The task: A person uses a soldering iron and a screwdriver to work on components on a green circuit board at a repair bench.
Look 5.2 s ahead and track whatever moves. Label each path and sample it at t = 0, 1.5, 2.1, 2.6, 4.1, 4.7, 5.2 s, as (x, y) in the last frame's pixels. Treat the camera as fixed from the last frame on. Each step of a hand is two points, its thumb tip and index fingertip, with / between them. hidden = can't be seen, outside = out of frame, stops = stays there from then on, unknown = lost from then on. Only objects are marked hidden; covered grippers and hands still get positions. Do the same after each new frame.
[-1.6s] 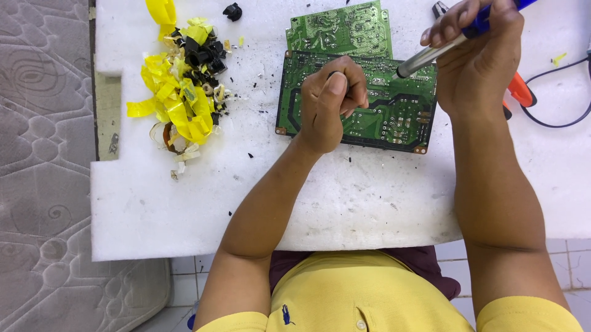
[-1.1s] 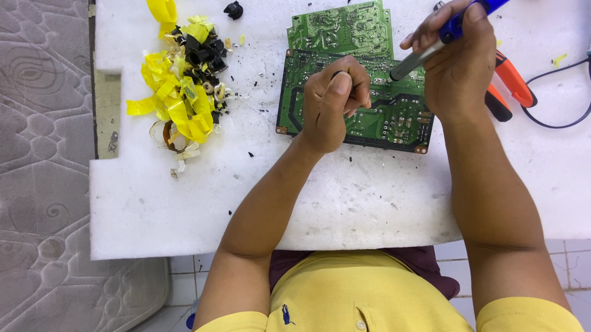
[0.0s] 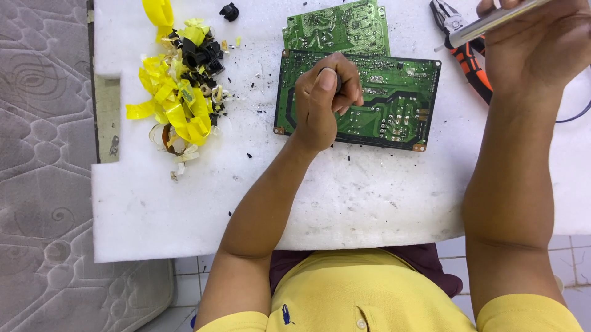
blue and silver desoldering pump: (525, 8) (403, 67) (384, 58) (492, 18) (416, 59) (408, 45) (514, 26)
dark-handled soldering iron: (338, 83) (317, 69) (317, 68) (321, 71) (326, 75) stops
left hand: (331, 73)/(355, 96) (308, 54)/(339, 83) (306, 49)/(336, 80) (313, 56)/(340, 83) (318, 60)/(343, 87) stops
right hand: outside (403, 58)/(388, 80) (372, 64)/(363, 56) outside (424, 44)/(402, 69) (414, 37)/(391, 36) outside/(537, 18)

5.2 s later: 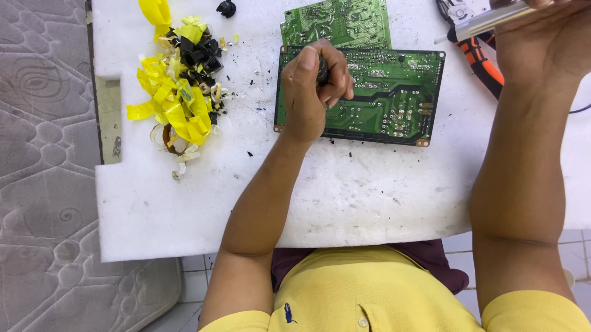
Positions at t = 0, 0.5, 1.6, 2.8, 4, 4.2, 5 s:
blue and silver desoldering pump: (519, 11) hidden (417, 38) (488, 19) (418, 43) (405, 40) (440, 15)
dark-handled soldering iron: (322, 70) (321, 70) (323, 70) (322, 71) (323, 73) (324, 73) (286, 58)
left hand: (312, 55)/(340, 84) (311, 54)/(339, 84) (313, 55)/(340, 83) (312, 56)/(339, 85) (315, 57)/(342, 85) (315, 57)/(343, 84) (272, 39)/(306, 69)

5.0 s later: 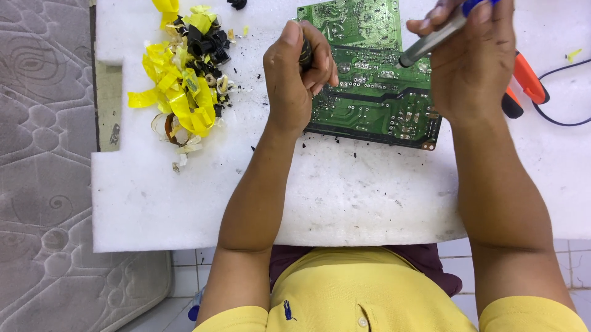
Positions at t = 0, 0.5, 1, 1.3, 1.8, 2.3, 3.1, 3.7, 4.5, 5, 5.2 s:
blue and silver desoldering pump: (460, 20) (496, 37) (437, 52) (424, 49) (405, 56) (389, 51) (470, 24) (479, 19) (480, 30) (457, 35) (451, 36)
dark-handled soldering iron: (306, 53) hidden hidden hidden hidden hidden (310, 57) (351, 79) (351, 75) (355, 76) (356, 77)
left hand: (294, 31)/(323, 65) (323, 41)/(341, 74) (320, 39)/(339, 71) (321, 37)/(341, 72) (318, 33)/(339, 69) (318, 32)/(339, 70) (298, 36)/(328, 66) (341, 67)/(369, 92) (343, 62)/(368, 90) (347, 63)/(372, 91) (349, 64)/(371, 92)
right hand: (486, 7)/outside outside/(489, 46) (443, 40)/(420, 48) (445, 35)/(412, 43) (413, 46)/(392, 56) (372, 60)/(367, 52) outside/(471, 0) outside/(487, 2) (529, 1)/(490, 23) (492, 7)/(452, 27) (483, 10)/(445, 28)

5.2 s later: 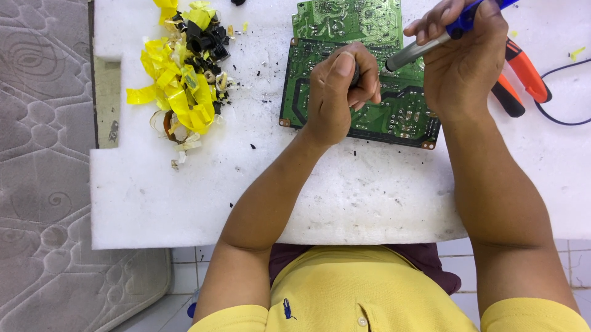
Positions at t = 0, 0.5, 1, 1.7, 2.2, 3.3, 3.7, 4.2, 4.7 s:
blue and silver desoldering pump: (452, 32) (427, 26) (473, 12) (501, 23) (467, 27) (443, 35) (430, 28) (467, 16) (509, 20)
right hand: (485, 6)/(446, 24) (422, 32)/(413, 12) outside outside/(510, 17) outside/(470, 18) (475, 13)/(430, 26) (433, 27)/(423, 8) outside outside/(528, 20)

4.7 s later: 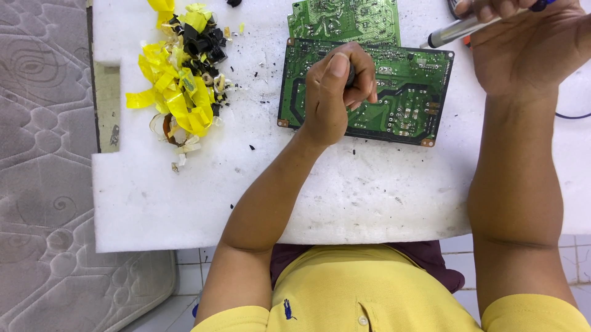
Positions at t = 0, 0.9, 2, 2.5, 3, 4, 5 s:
blue and silver desoldering pump: (506, 13) (459, 28) (430, 24) (471, 18) (512, 13) (449, 18) (423, 24)
right hand: outside/(526, 12) outside/(457, 23) (434, 16)/(418, 9) unknown

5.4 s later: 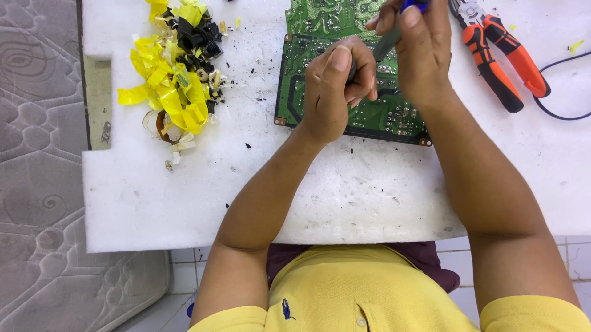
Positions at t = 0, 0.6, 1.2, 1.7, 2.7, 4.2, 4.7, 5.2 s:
blue and silver desoldering pump: (403, 20) (432, 12) (453, 11) (491, 23) (428, 39) (416, 18) (416, 13) (415, 8)
dark-handled soldering iron: (351, 69) (347, 67) (341, 64) (342, 64) (328, 65) (324, 57) stops
left hand: (344, 53)/(370, 85) (340, 52)/(366, 83) (333, 48)/(360, 79) (334, 50)/(361, 80) (319, 47)/(345, 73) (314, 40)/(342, 69) stops
right hand: (413, 12)/(392, 1) outside outside outside/(487, 29) (448, 21)/(416, 33) (438, 1)/outside unknown

